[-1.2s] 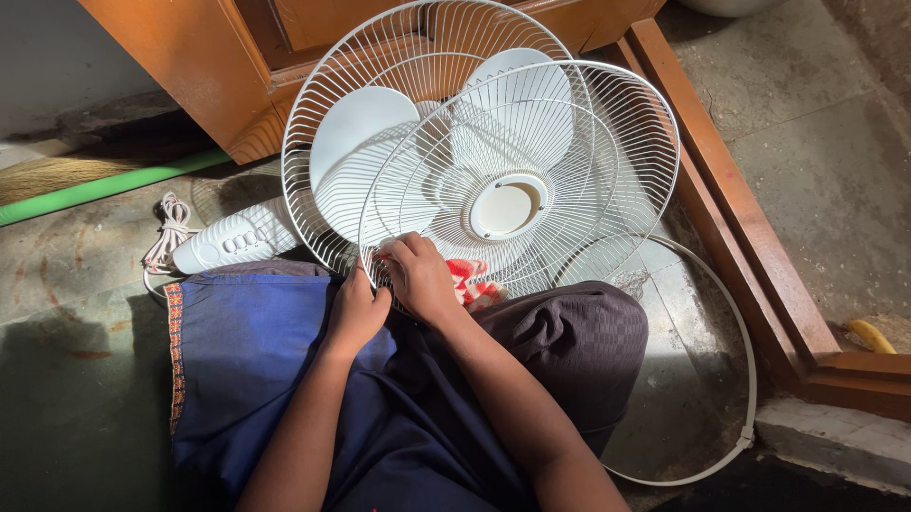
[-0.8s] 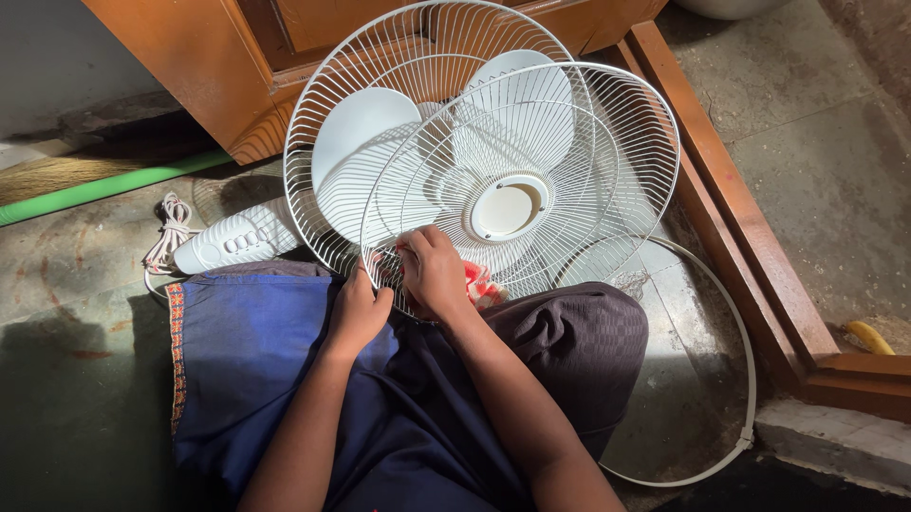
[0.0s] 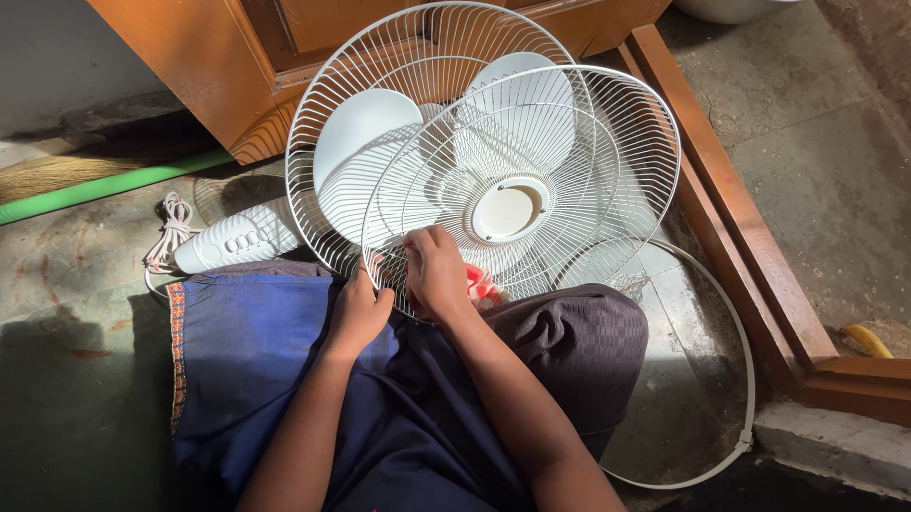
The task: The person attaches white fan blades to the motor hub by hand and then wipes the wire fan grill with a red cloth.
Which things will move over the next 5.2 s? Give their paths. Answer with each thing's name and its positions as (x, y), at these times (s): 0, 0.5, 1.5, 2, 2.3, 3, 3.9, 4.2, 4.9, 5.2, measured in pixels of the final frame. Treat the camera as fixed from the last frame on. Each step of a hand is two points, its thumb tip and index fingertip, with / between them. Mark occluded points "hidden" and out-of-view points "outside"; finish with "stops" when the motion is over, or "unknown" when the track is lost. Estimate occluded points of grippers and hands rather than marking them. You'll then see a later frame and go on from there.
left hand: (385, 288)/(376, 254) (385, 288)/(374, 254) (385, 288)/(375, 255) (387, 289)/(374, 254) (386, 290)/(373, 253) (386, 291)/(372, 256) (379, 278)/(372, 257) (373, 259)/(373, 242) (377, 282)/(371, 256) (376, 280)/(364, 251)
right hand: (411, 251)/(407, 241) (399, 259)/(395, 251) (404, 252)/(403, 244) (402, 256)/(399, 246) (399, 259)/(395, 251) (404, 254)/(402, 246) (382, 276)/(379, 268) (383, 274)/(381, 261) (401, 259)/(399, 249) (382, 280)/(379, 272)

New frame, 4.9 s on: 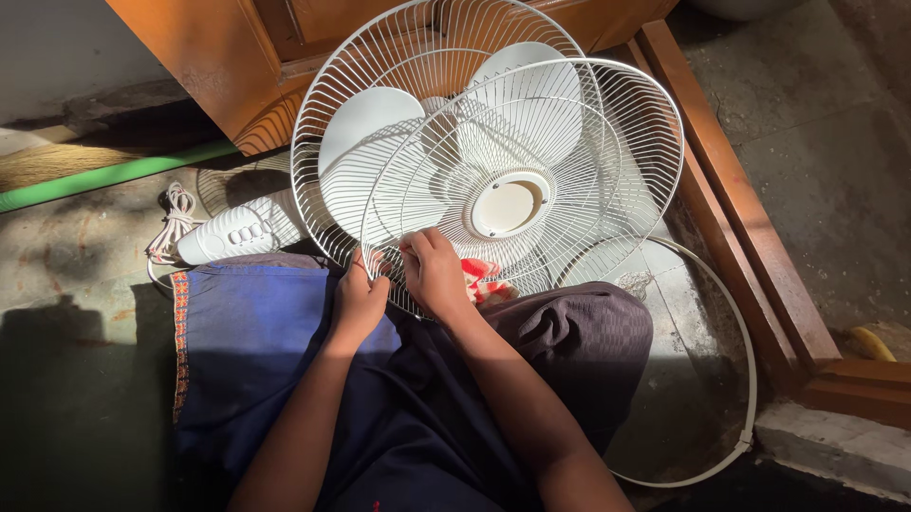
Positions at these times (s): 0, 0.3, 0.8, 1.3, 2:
right hand: (404, 253)/(403, 244) (385, 274)/(382, 266) (402, 254)/(403, 247) (383, 268)/(383, 262) (384, 268)/(383, 261)

